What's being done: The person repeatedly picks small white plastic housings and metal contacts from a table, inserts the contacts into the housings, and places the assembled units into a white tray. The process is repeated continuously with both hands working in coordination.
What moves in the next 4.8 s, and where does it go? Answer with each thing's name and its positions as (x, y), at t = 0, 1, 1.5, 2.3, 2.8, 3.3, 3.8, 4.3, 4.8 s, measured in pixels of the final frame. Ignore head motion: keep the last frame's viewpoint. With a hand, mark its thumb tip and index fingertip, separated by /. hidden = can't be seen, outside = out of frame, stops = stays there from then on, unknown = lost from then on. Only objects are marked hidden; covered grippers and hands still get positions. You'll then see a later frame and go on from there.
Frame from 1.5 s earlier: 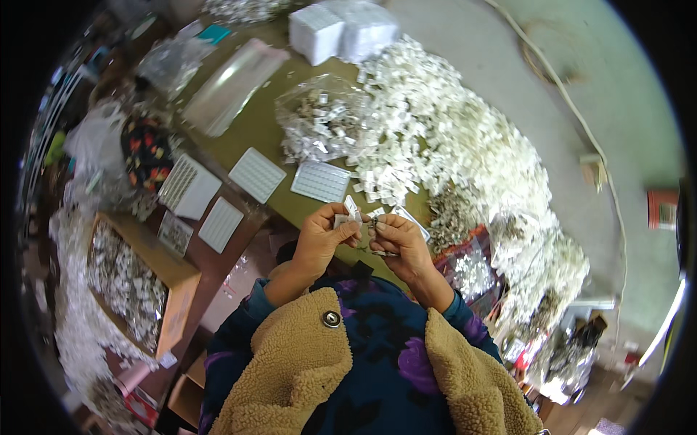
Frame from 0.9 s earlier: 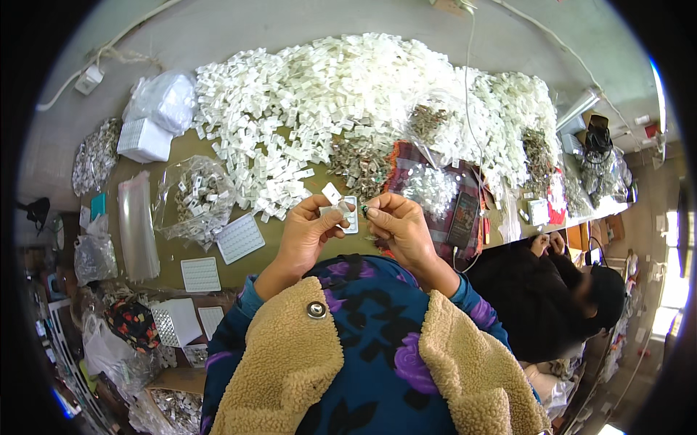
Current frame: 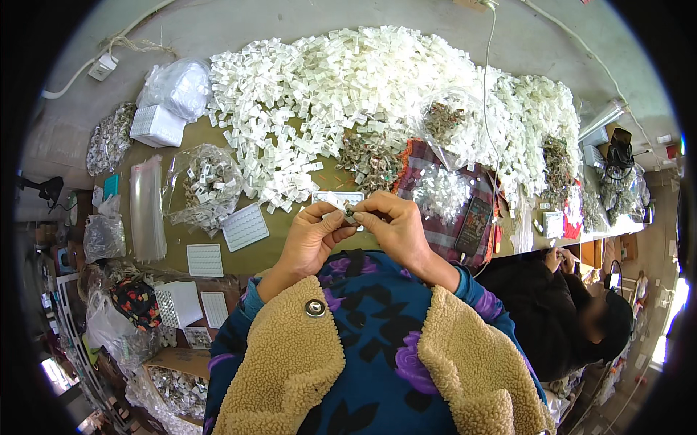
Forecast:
white plastic housing: (345, 213) (335, 211) (330, 217) (334, 220) (341, 236) (311, 248) (306, 250) (301, 244) (319, 231)
left hand: (333, 211)/(339, 209) (346, 219)/(341, 208) (342, 225)/(336, 214) (332, 225)/(342, 217) (340, 247)/(345, 241) (309, 252)/(315, 251) (303, 254)/(309, 254) (297, 249)/(305, 246) (312, 235)/(318, 230)
right hand: (355, 218)/(355, 210) (359, 222)/(363, 219) (360, 232)/(365, 228) (357, 230)/(356, 228) (346, 247)/(350, 241) (344, 220)/(345, 217) (330, 211)/(330, 206) (331, 213)/(324, 209) (331, 236)/(328, 229)

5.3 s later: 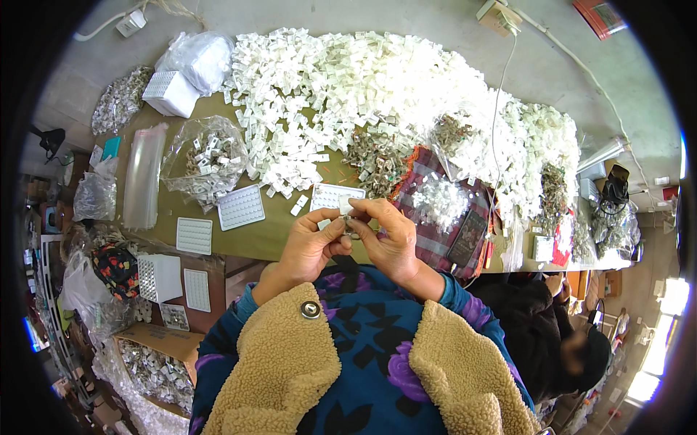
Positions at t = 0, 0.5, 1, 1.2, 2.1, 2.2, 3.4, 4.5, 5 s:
white plastic housing: (346, 211) (315, 207) (284, 233) (281, 232) (352, 194) (362, 191) (359, 204) (354, 216) (357, 217)
left hand: (334, 220)/(341, 212) (317, 216)/(323, 213) (285, 236)/(292, 234) (282, 237)/(289, 235) (341, 207)/(346, 200) (350, 203)/(356, 197) (358, 212)/(358, 212) (348, 206)/(356, 208) (351, 206)/(356, 211)
right hand: (356, 222)/(353, 205) (359, 214)/(358, 192) (330, 192)/(326, 187) (327, 194)/(323, 188) (357, 203)/(359, 197) (367, 201)/(370, 196) (359, 203)/(362, 201) (414, 239)/(417, 234) (408, 233)/(411, 229)

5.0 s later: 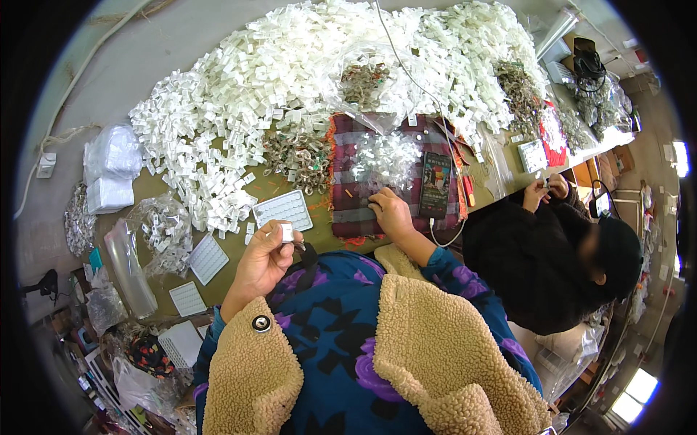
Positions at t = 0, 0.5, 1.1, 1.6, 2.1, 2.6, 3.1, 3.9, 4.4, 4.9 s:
white plastic housing: (286, 233) (282, 232) (275, 249) (265, 270) (254, 291) (274, 244) (262, 253) (259, 224) (264, 229) (248, 229)
white plastic housing: (249, 233) (249, 233) (249, 233) (249, 233) (251, 236) (273, 238) (248, 245) (247, 218) (253, 224) (239, 225)
small metal contact: hidden hidden hidden hidden hidden hidden hidden (306, 105) (305, 115) (269, 205)
left hand: (274, 226)/(284, 226) (267, 229)/(280, 218) (265, 249)/(274, 239) (256, 270)/(263, 262) (243, 281)/(251, 274) (260, 240)/(273, 237) (252, 248)/(260, 241) (253, 227)/(258, 220) (261, 232)/(264, 229) (249, 234)/(251, 228)
right hand: (370, 206)/(372, 200) (318, 214)/(314, 213) (284, 244)/(280, 239) (270, 267)/(268, 264) (261, 238)/(254, 235) (276, 250)/(275, 236) (286, 177)/(288, 159) (309, 113)/(301, 103) (305, 118)/(297, 112) (272, 199)/(272, 203)

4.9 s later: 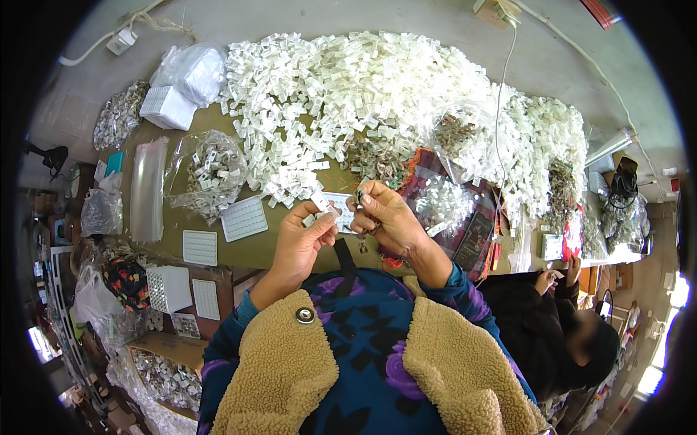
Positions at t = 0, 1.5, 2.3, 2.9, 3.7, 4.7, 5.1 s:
white plastic housing: (327, 209) (324, 224) (321, 233) (321, 221) (314, 230) (346, 262) (311, 197)
small metal contact: (360, 197) (334, 235) (334, 234) (333, 230) (332, 234) hidden hidden
left hand: (328, 214)/(328, 209) (321, 233)/(327, 228) (335, 239)/(331, 230) (318, 225)/(332, 221) (319, 231)/(311, 223) (345, 256)/(349, 248) (316, 205)/(314, 203)
right hand: (367, 193)/(362, 197) (334, 247)/(332, 229) (346, 240)/(352, 236) (340, 242)/(346, 241) (362, 241)/(362, 233) (350, 245)/(349, 247) (358, 230)/(352, 221)

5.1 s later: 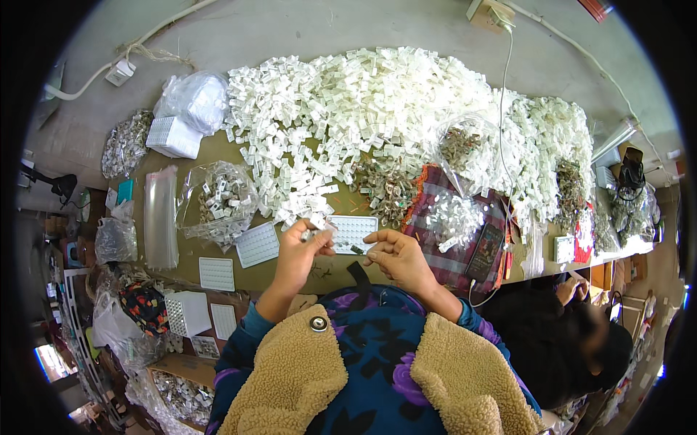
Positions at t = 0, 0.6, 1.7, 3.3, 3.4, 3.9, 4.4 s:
white plastic housing: hidden (323, 204) (294, 199) (342, 240) (340, 242) (338, 247) (330, 259)
small greenish metal contact: (357, 250) (376, 235) (353, 198) (356, 243) (356, 247) (349, 252) (344, 258)
left hand: (327, 231)/(326, 230) (319, 206)/(316, 204) (298, 183)/(300, 181) (345, 248)/(343, 237) (347, 251)/(343, 240) (337, 253)/(340, 251) (346, 264)/(339, 252)
right hand: (369, 254)/(364, 245) (382, 239)/(377, 232) (358, 205)/(358, 200) (363, 249)/(361, 245) (362, 251)/(361, 248) (353, 274)/(351, 256) (358, 271)/(360, 263)

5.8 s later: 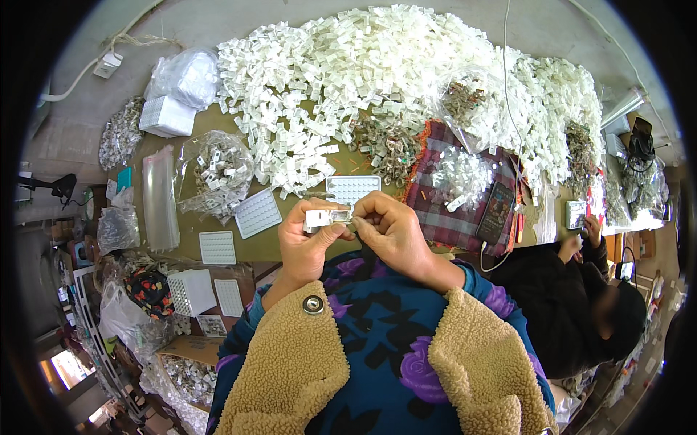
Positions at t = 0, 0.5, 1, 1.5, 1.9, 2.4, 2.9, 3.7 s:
white plastic housing: (327, 217) (327, 214) (329, 201) (345, 204) (299, 212) (301, 224) (316, 230) (304, 226)
small greenish metal contact: (342, 216) (342, 214) (340, 210) (318, 217) (304, 222) (306, 232) hidden hidden
left hand: (342, 222)/(333, 212) (343, 219)/(333, 211) (327, 207)/(336, 200) (340, 217)/(345, 215) (293, 219)/(302, 216) (296, 228)/(302, 227) (319, 235)/(314, 228) (306, 232)/(303, 226)
right hand: (354, 224)/(358, 220) (356, 221)/(361, 212) (353, 215)/(355, 214) (350, 216)/(353, 207) (378, 207)/(379, 205) (403, 236)/(416, 237) (422, 226)/(422, 221) (426, 226)/(424, 222)

